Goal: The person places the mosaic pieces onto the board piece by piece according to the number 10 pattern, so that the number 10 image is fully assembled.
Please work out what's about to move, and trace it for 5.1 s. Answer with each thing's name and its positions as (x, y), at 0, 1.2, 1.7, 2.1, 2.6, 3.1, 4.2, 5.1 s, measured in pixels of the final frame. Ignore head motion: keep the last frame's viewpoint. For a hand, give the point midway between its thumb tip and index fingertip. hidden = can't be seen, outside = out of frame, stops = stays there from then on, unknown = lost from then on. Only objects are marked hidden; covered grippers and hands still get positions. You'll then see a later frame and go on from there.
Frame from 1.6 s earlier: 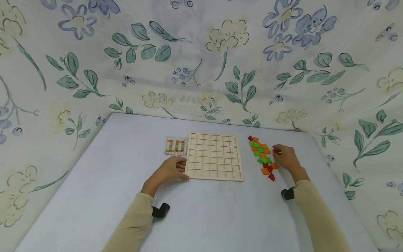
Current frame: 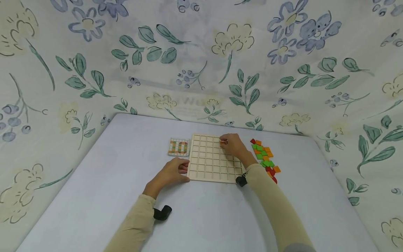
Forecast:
red quarter-circle tile: (253, 141) (253, 141) (252, 140) (250, 140) (249, 139) (231, 142) (229, 145) (230, 146)
right hand: (209, 142) (243, 139) (241, 139) (239, 138) (237, 138) (218, 141) (217, 145) (251, 146)

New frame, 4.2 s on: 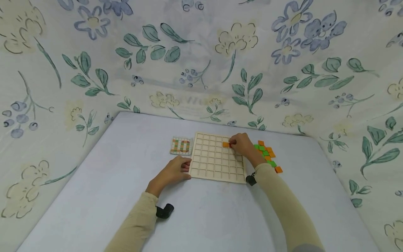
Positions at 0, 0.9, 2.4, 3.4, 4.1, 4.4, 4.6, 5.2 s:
green square tile: hidden (264, 148) (240, 147) (232, 149) stops
right hand: (219, 144) (253, 146) (227, 145) (218, 148) (239, 143) (255, 145) (259, 147) (258, 147)

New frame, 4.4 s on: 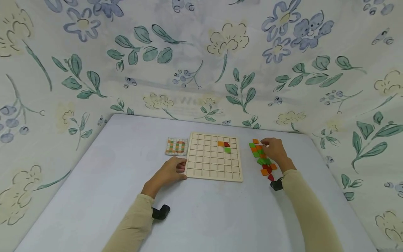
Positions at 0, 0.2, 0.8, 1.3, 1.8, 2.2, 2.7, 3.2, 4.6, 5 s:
orange square tile: (264, 147) (264, 147) (264, 146) (263, 146) (255, 142) (238, 146) (229, 153) stops
right hand: (250, 143) (254, 145) (252, 146) (252, 146) (242, 142) (226, 146) (217, 154) (215, 154) (229, 145) (240, 143)

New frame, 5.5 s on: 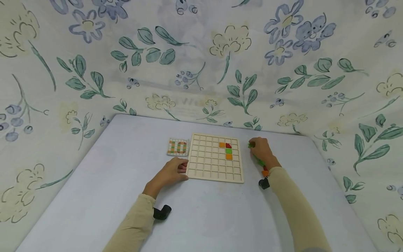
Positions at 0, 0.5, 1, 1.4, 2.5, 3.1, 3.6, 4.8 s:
green square tile: (251, 145) (251, 146) (242, 149) (231, 156) (229, 161) stops
right hand: (240, 145) (240, 145) (230, 148) (219, 156) (215, 161) (225, 155) (247, 153) (256, 169)

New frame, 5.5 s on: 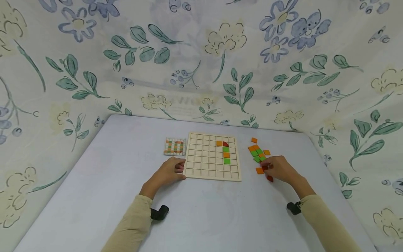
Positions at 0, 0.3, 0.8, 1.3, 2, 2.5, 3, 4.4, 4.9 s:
red quarter-circle tile: (265, 167) (264, 166) (240, 166) (228, 167) stops
right hand: (251, 168) (250, 168) (226, 165) (214, 167) (213, 168) (213, 167) (226, 157) (254, 152) (252, 152)

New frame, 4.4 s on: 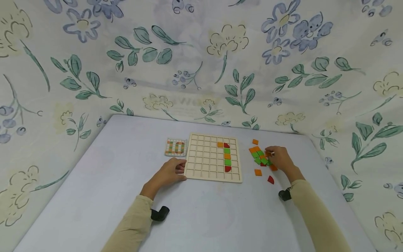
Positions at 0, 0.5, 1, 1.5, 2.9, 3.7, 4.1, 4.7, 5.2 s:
orange square tile: (268, 153) (267, 154) (243, 157) (223, 168) stops
red quarter-circle tile: (271, 180) (271, 180) (271, 180) (271, 180) (271, 180) (271, 180) (270, 179) (265, 177) (263, 176)
right hand: (255, 153) (254, 153) (230, 156) (210, 166) (215, 165) (255, 176) (255, 176) (254, 176) (250, 177)

